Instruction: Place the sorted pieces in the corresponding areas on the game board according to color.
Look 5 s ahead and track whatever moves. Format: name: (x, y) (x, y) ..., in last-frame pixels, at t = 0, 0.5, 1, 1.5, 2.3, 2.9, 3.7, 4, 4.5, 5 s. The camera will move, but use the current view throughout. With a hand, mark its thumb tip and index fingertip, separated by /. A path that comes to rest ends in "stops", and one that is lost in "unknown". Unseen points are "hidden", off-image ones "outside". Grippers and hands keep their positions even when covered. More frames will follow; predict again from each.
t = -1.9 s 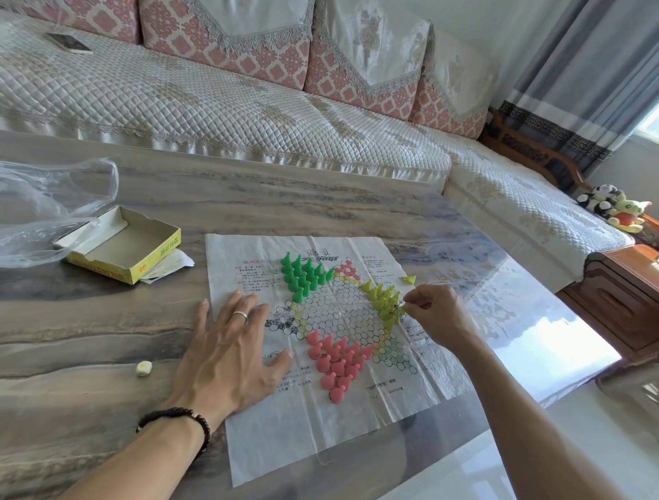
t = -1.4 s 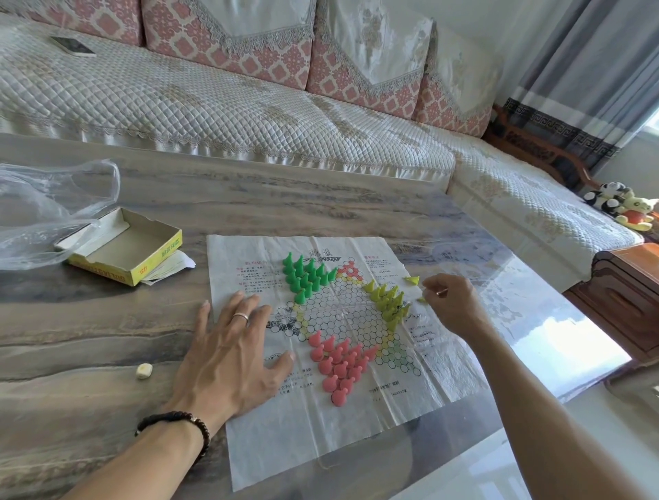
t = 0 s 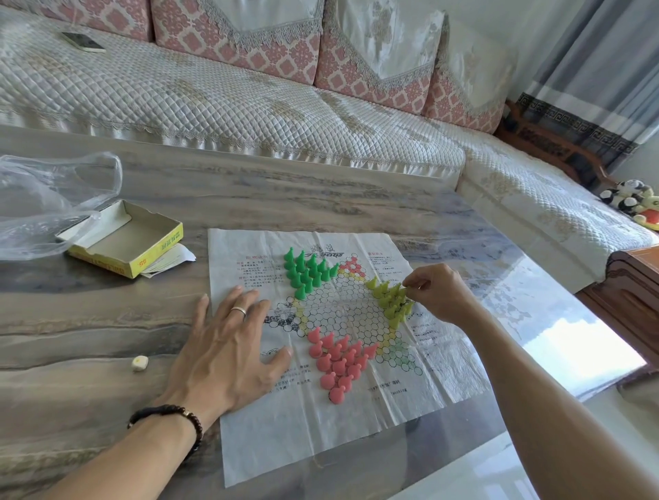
yellow cone game piece: (405, 290) (405, 292) (433, 296) (424, 288) (424, 288) (424, 288) (424, 288) (424, 289) (423, 292) (415, 300)
yellow cone game piece: (431, 309) (431, 309) (431, 309) (442, 316) (415, 302) (407, 305) hidden hidden hidden hidden
right hand: (406, 290)/(403, 285) (409, 292)/(403, 290) (434, 304)/(433, 294) (451, 317)/(445, 315) (421, 298)/(419, 294) (414, 300)/(412, 296) (439, 287)/(426, 273) (427, 289)/(426, 298) (424, 291)/(423, 289) (418, 300)/(414, 298)

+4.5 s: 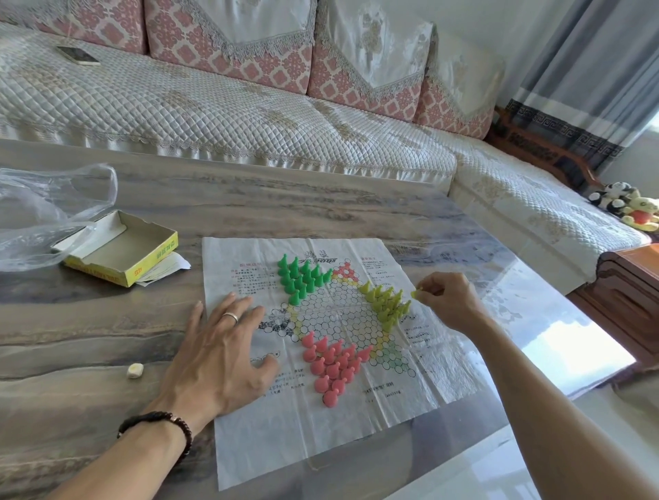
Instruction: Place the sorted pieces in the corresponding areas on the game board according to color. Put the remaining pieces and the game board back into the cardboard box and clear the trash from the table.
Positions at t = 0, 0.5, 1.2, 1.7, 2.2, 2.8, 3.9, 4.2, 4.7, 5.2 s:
yellow cone game piece: (415, 295) (407, 303) (404, 303) (402, 302) (402, 302) (402, 302) hidden hidden hidden hidden
small white die: (135, 370) (135, 370) (135, 370) (135, 370) (134, 358) outside hidden hidden hidden hidden
folded paper slip: (166, 268) (166, 268) (166, 268) (166, 268) (154, 269) (52, 279) outside outside hidden hidden
yellow printed box lid: (118, 248) (118, 248) (118, 248) (118, 248) (118, 248) (118, 248) (127, 265) (100, 310) (6, 377) outside
plain cardboard box base: hidden hidden outside outside outside outside (64, 340) (46, 357) outside outside
left hand: (275, 350)/(264, 295) (276, 351)/(261, 294) (254, 370)/(247, 299) (142, 387)/(151, 330) (138, 361)/(141, 357) outside outside outside outside outside
right hand: (416, 294)/(415, 292) (410, 303)/(406, 301) (378, 288)/(381, 266) (203, 287)/(209, 261) (140, 272)/(150, 263) (72, 256)/(84, 263) (110, 293)/(111, 304) (43, 337)/(33, 318) outside outside

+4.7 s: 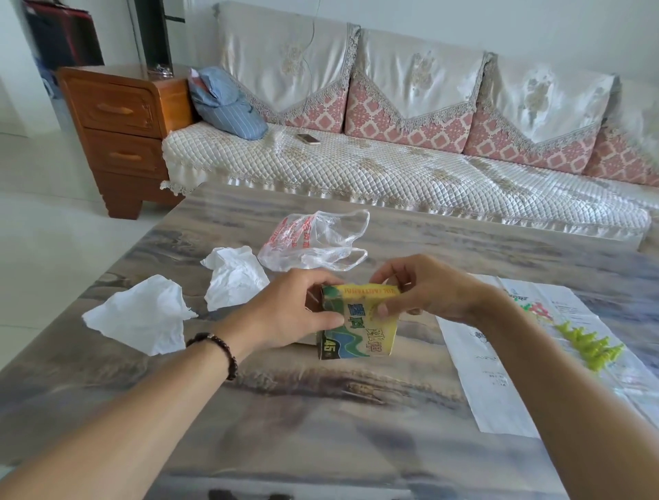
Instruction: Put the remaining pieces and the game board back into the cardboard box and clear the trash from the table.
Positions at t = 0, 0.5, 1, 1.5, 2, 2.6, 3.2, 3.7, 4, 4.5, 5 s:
yellow printed box lid: (358, 321) (311, 321) (317, 299) (331, 299) (330, 310) (341, 324) (342, 329) (299, 264) (223, 223) (205, 218) (199, 214)
plain cardboard box base: (312, 325) (279, 323) (308, 333) (316, 333) (328, 341) (315, 348) hidden hidden hidden hidden hidden
left hand: (347, 319)/(350, 291) (303, 287)/(296, 288) (312, 282)/(314, 274) (315, 270)/(285, 286) (323, 283)/(314, 279) (330, 307)/(328, 303) (331, 331)/(319, 313) (279, 270)/(265, 241) (206, 222)/(205, 207) (194, 229)/(191, 201) (184, 270)/(179, 235)
right hand: (377, 316)/(372, 298) (322, 300)/(322, 293) (328, 289)/(330, 272) (344, 293)/(345, 276) (342, 298)/(341, 278) (339, 298)/(344, 302) (341, 313)/(357, 327) (304, 251)/(316, 253) (233, 216)/(237, 223) (209, 215)/(226, 224) (239, 231)/(249, 222)

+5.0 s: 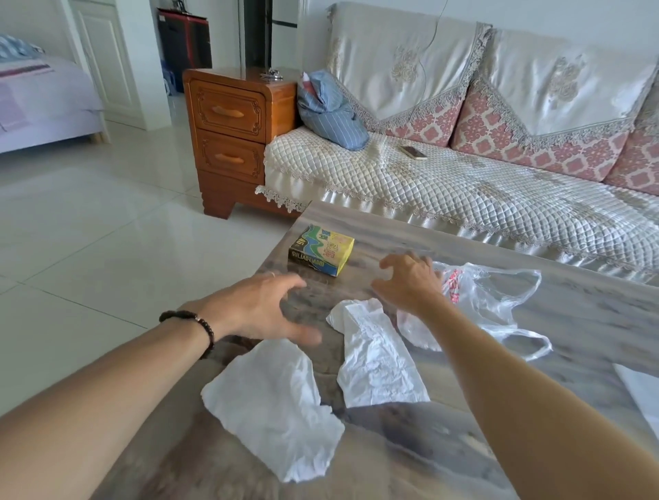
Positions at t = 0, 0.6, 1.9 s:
crumpled white tissue: (375, 354) (408, 337) hidden
flat white tissue: (275, 407) (355, 382) hidden
clear plastic bag with red print: (474, 307) (499, 331) hidden
left hand: (320, 342)/(307, 281) (358, 361)/(384, 352) unknown
right hand: (371, 280)/(379, 266) (456, 364)/(451, 355) unknown

